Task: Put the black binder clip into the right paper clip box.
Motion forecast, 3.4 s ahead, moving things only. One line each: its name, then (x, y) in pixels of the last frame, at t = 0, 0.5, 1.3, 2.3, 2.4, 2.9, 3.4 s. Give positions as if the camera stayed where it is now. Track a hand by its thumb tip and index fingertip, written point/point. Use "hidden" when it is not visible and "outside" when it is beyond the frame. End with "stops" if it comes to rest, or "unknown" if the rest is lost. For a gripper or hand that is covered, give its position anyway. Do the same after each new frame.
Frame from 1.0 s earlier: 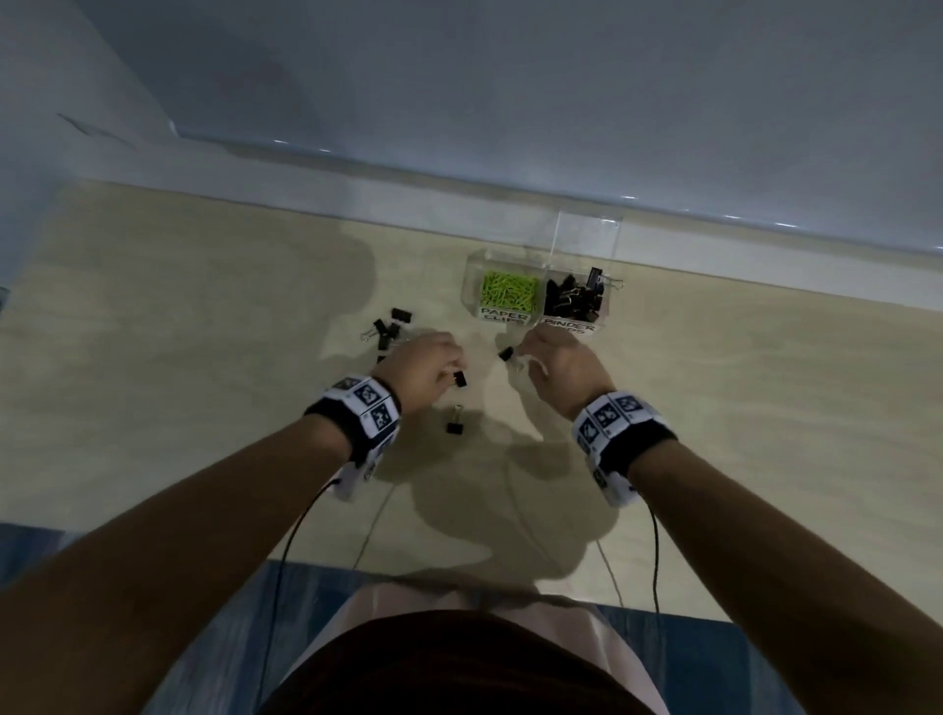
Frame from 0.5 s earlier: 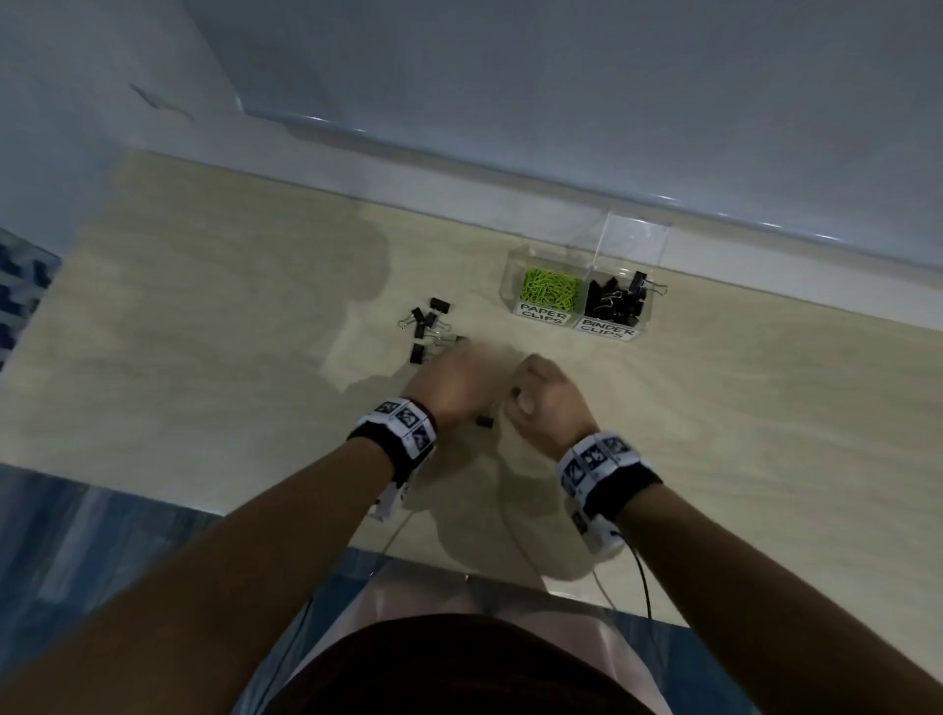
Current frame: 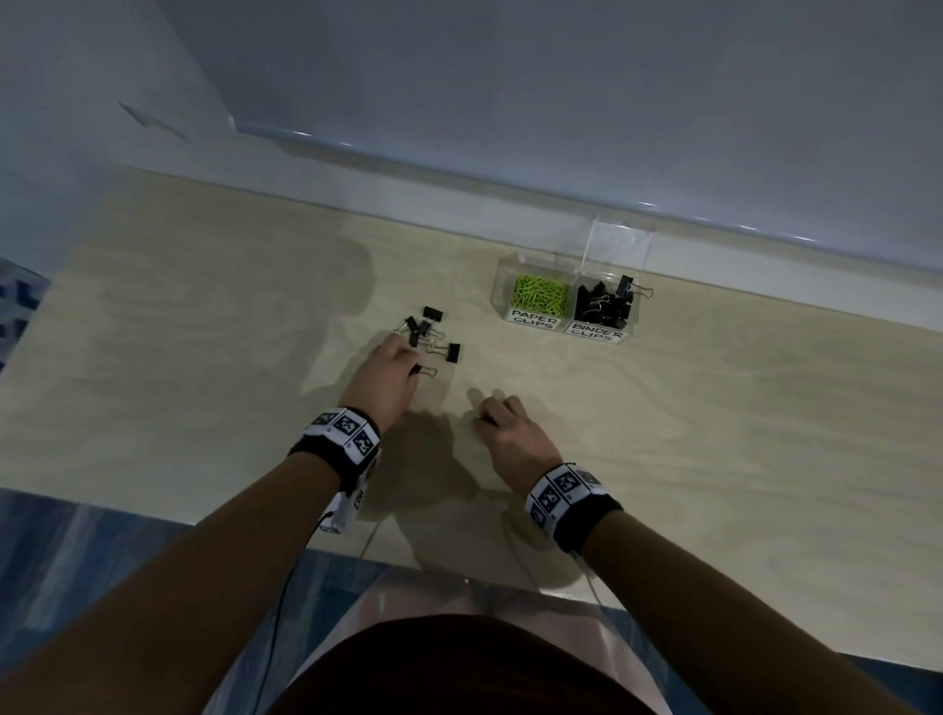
black binder clip: (452, 352) (452, 352) (452, 352) (484, 353) (495, 359) (616, 329) (623, 306)
bunch of black binder clips: (420, 330) (432, 324) (429, 324) (408, 359) (409, 361) (486, 338) (608, 292)
left hand: (415, 375)/(415, 361) (473, 364)/(475, 350) (437, 356)/(429, 312) (417, 370)/(411, 366) (413, 372)/(411, 369) (502, 348)/(503, 344) (602, 304)/(612, 282)
right hand: (494, 446)/(483, 428) (502, 442)/(493, 430) (624, 319)/(615, 311) (475, 367)/(475, 351) (483, 371)/(485, 358) (593, 335)/(598, 321) (622, 317)/(614, 288)

